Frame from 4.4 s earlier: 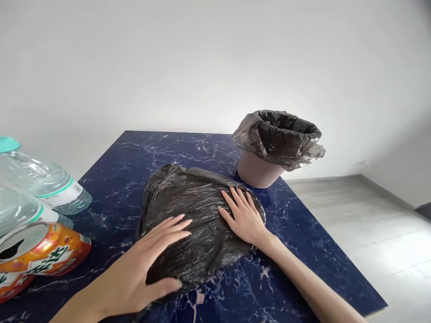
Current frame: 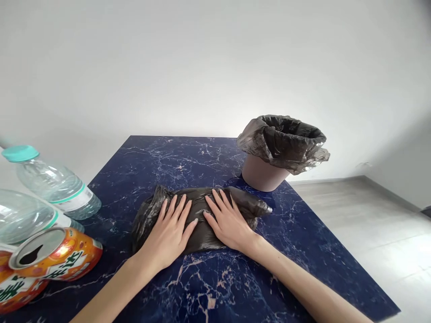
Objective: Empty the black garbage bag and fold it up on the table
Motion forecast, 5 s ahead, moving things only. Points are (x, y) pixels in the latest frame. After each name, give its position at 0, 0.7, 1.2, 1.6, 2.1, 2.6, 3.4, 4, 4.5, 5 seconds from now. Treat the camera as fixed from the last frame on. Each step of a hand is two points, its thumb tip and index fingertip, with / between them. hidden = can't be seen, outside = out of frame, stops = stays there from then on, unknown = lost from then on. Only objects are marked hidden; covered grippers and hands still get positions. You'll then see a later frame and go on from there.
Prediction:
loose black garbage bag: (200, 218) (197, 219) (196, 227) (197, 229) (197, 222) (196, 221) (213, 220) (213, 230) (211, 226) (207, 225)
left hand: (196, 223)/(193, 200) (181, 233)/(183, 207) (171, 220)/(167, 201) (174, 224)/(171, 210) (170, 208)/(165, 201) unknown
right hand: (205, 214)/(206, 196) (218, 210)/(217, 192) (219, 223)/(212, 201) (228, 203)/(220, 191) (189, 263)/(183, 220) (187, 281)/(192, 211) unknown

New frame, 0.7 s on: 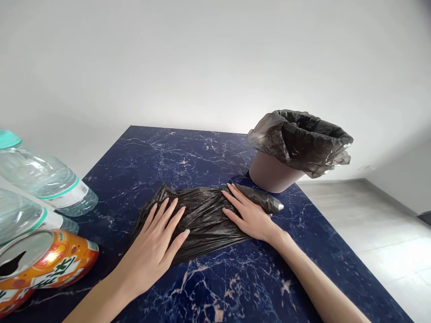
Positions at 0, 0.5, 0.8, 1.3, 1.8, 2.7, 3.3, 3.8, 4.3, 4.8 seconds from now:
loose black garbage bag: (202, 220) (202, 229) (202, 231) (205, 225) (206, 226) (223, 223) (223, 236) (220, 230) (216, 230) (215, 227)
left hand: (185, 235)/(187, 206) (176, 221)/(170, 199) (179, 225)/(174, 209) (175, 209)/(169, 200) unknown
right hand: (225, 211)/(223, 191) (227, 225)/(218, 201) (236, 204)/(228, 190) (196, 270)/(191, 224) (195, 294)/(204, 216) unknown

